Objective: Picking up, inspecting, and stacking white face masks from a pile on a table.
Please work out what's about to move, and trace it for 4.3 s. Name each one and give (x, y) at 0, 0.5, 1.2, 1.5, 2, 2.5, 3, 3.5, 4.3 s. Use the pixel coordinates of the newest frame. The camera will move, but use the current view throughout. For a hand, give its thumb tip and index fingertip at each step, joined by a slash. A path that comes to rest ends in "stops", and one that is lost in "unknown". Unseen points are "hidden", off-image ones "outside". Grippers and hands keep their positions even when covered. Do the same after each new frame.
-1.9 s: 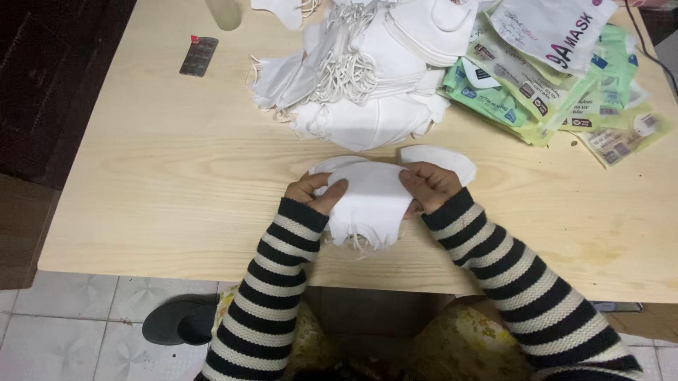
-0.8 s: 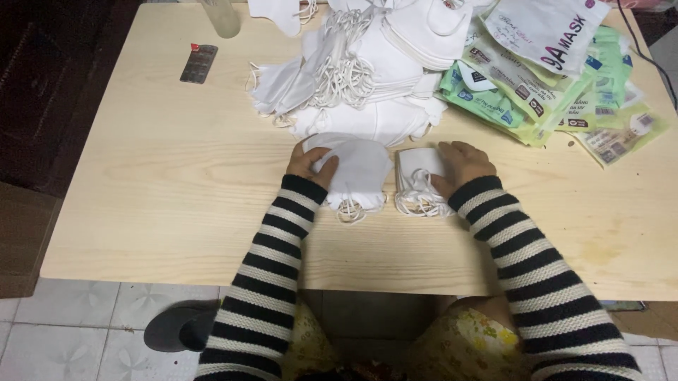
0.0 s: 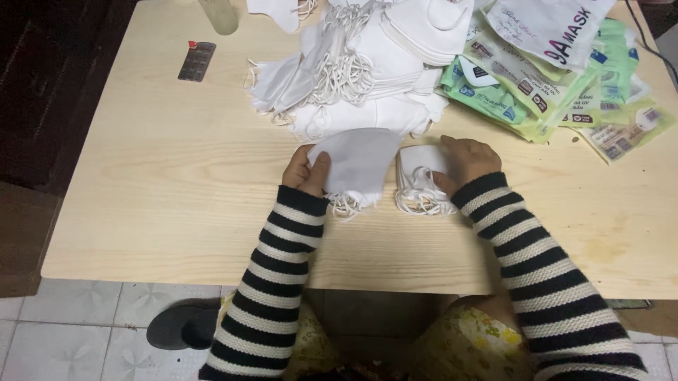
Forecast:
bundle of white face masks: (356, 164) (365, 186) (358, 186) (352, 192) (371, 199) (371, 196) (367, 193) (358, 192) (372, 201)
white face mask: (423, 169) (425, 166) (412, 175) (384, 194) (372, 197) hidden hidden hidden hidden
white face mask: hidden hidden hidden hidden hidden (422, 169) (432, 169) (416, 186) (379, 201)
left hand: (325, 152)/(327, 145) (332, 166)/(338, 158) (332, 167)/(340, 164) (343, 168)/(350, 165) (353, 173)/(358, 167) (343, 172)/(348, 166) (337, 172)/(344, 165) (336, 171)/(343, 166) (347, 173)/(353, 166)
right hand: (436, 175)/(445, 137) (434, 176)/(443, 141) (447, 149)/(451, 141) (411, 170)/(414, 166) (400, 172)/(401, 169) (429, 177)/(443, 146) (456, 148)/(459, 141) (439, 156)/(440, 150) (403, 170)/(401, 167)

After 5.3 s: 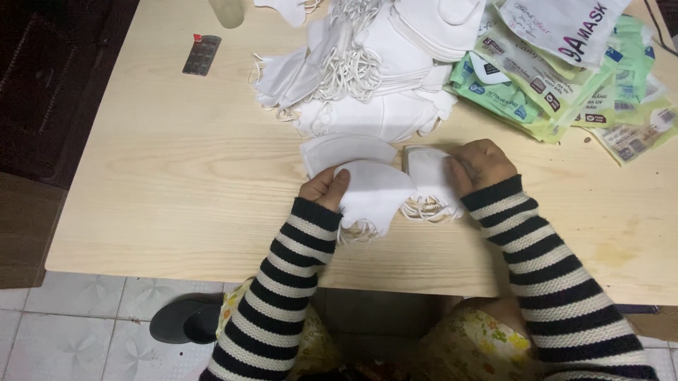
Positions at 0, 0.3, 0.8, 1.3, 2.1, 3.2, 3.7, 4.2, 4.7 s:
bundle of white face masks: (374, 194) (372, 193) (361, 196) (379, 205) (377, 201) (368, 197) (358, 196) (380, 204) (385, 202)
white face mask: (430, 174) (446, 166) (399, 198) (386, 206) hidden hidden hidden hidden hidden
white face mask: hidden hidden hidden hidden (428, 171) (431, 185) (397, 205) (385, 205) hidden
left hand: (345, 168)/(351, 162) (342, 170)/(349, 165) (351, 169)/(357, 165) (361, 172)/(362, 167) (349, 171)/(356, 165) (341, 171)/(347, 165) (349, 168)/(356, 164) (352, 168)/(359, 160) (367, 185)/(373, 172)
right hand: (450, 160)/(451, 153) (476, 144)/(477, 141) (419, 174)/(418, 164) (400, 176)/(400, 172) (440, 174)/(451, 143) (451, 156)/(456, 151) (412, 180)/(414, 175) (396, 184)/(401, 181) (414, 168)/(412, 166)

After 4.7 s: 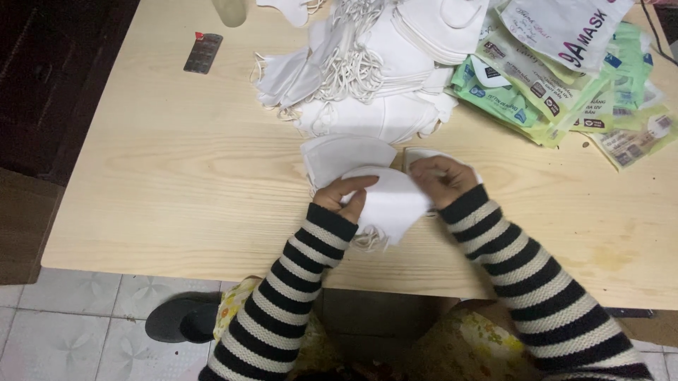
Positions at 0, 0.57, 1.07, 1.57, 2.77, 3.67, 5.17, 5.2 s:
bundle of white face masks: (386, 203) (381, 201) (377, 200) (371, 201) (381, 206) (379, 205) (385, 210) (385, 210)
white face mask: hidden hidden hidden hidden (426, 168) (460, 162) hidden hidden
left hand: (368, 186)/(374, 173) (367, 183)/(369, 172) (370, 174)/(365, 170) (363, 175)/(366, 173) (360, 182)/(362, 178) (360, 181)/(362, 177) (359, 172)/(366, 175) (360, 173)/(366, 175)
right hand: (415, 170)/(413, 167) (437, 177)/(450, 146) (448, 163)/(451, 151) (453, 159)/(457, 150) (428, 184)/(445, 148) (477, 155)/(481, 137) (426, 186)/(443, 149) (426, 185)/(443, 149)

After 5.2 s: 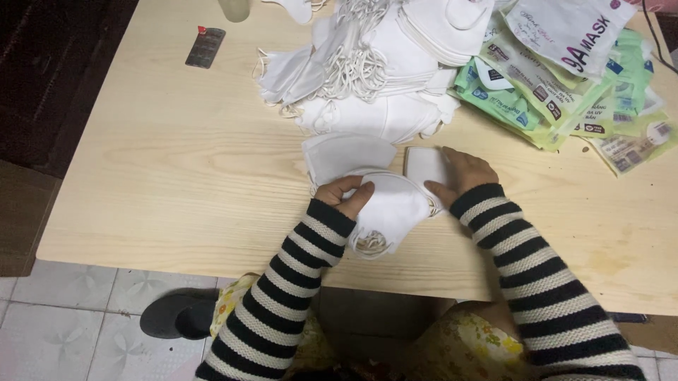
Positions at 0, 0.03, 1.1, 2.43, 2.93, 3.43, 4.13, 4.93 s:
bundle of white face masks: (388, 210) (388, 210) (381, 206) (390, 210) (394, 213) (393, 208) (392, 186) (304, 165)
white face mask: (426, 167) (426, 167) (460, 168) hidden hidden hidden hidden hidden
left hand: (363, 171)/(369, 174) (363, 172)/(369, 175) (367, 182)/(372, 184) (363, 185)/(361, 182) (368, 186)/(368, 181) (358, 179)/(354, 173) (364, 174)/(364, 164) (298, 157)/(300, 143)
right hand: (428, 186)/(445, 151) (428, 186)/(446, 150) (503, 144)/(511, 143) unknown

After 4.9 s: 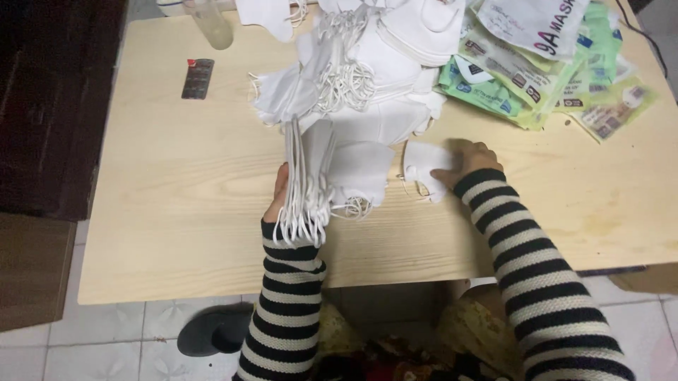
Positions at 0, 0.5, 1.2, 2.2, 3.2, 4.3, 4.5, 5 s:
stack of white face masks: (358, 173) (358, 173) (358, 173) (392, 164) (456, 151) stops
bundle of white face masks: (307, 180) (360, 185) (366, 193) (292, 175) (318, 175) (367, 199) (374, 201) (376, 202)
white face mask: (428, 166) (460, 142) (384, 202) hidden hidden hidden hidden hidden
left hand: (301, 174)/(300, 159) (328, 186)/(332, 169) (347, 192)/(342, 184) (279, 165)/(277, 167) (287, 177)/(288, 177) (347, 188)/(351, 182) (353, 189)/(360, 183) (365, 190)/(367, 183)
right hand: (434, 173)/(455, 145) (473, 147)/(477, 140) (413, 179)/(411, 176) (398, 172)/(433, 129) (366, 186)/(360, 179) (388, 181)/(387, 169) (389, 186)/(388, 176) (385, 187)/(385, 179)

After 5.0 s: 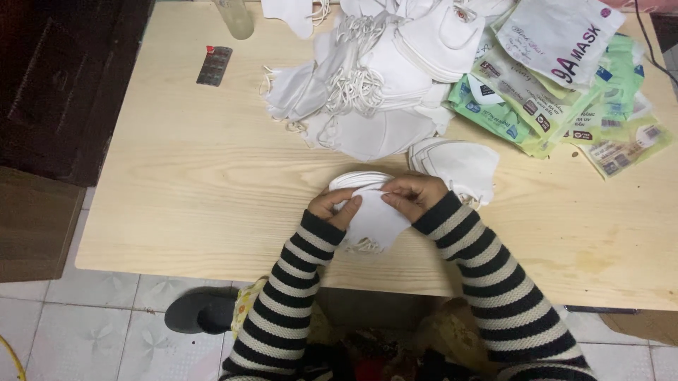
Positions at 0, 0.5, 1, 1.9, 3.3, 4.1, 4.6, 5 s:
bundle of white face masks: (371, 210) (380, 212) (378, 208) (368, 220) (390, 223) (379, 211) (376, 210) (364, 208)
white face mask: hidden (449, 168) (444, 180) (378, 218) (396, 226) (384, 212) (381, 211) hidden
white face mask: hidden hidden hidden hidden (457, 176) (448, 170) (459, 187) (396, 219)
left hand: (362, 196)/(365, 189) (357, 193)/(358, 189) (355, 187)/(356, 183) (363, 191)/(371, 189) (367, 203)/(374, 193) (352, 184)/(358, 177) stops
right hand: (382, 196)/(383, 188) (427, 185)/(451, 137) (445, 177)/(447, 166) (380, 198)/(379, 187) (480, 371)/(474, 349) (443, 180)/(447, 148) (470, 174)/(471, 165) (400, 198)/(401, 192)

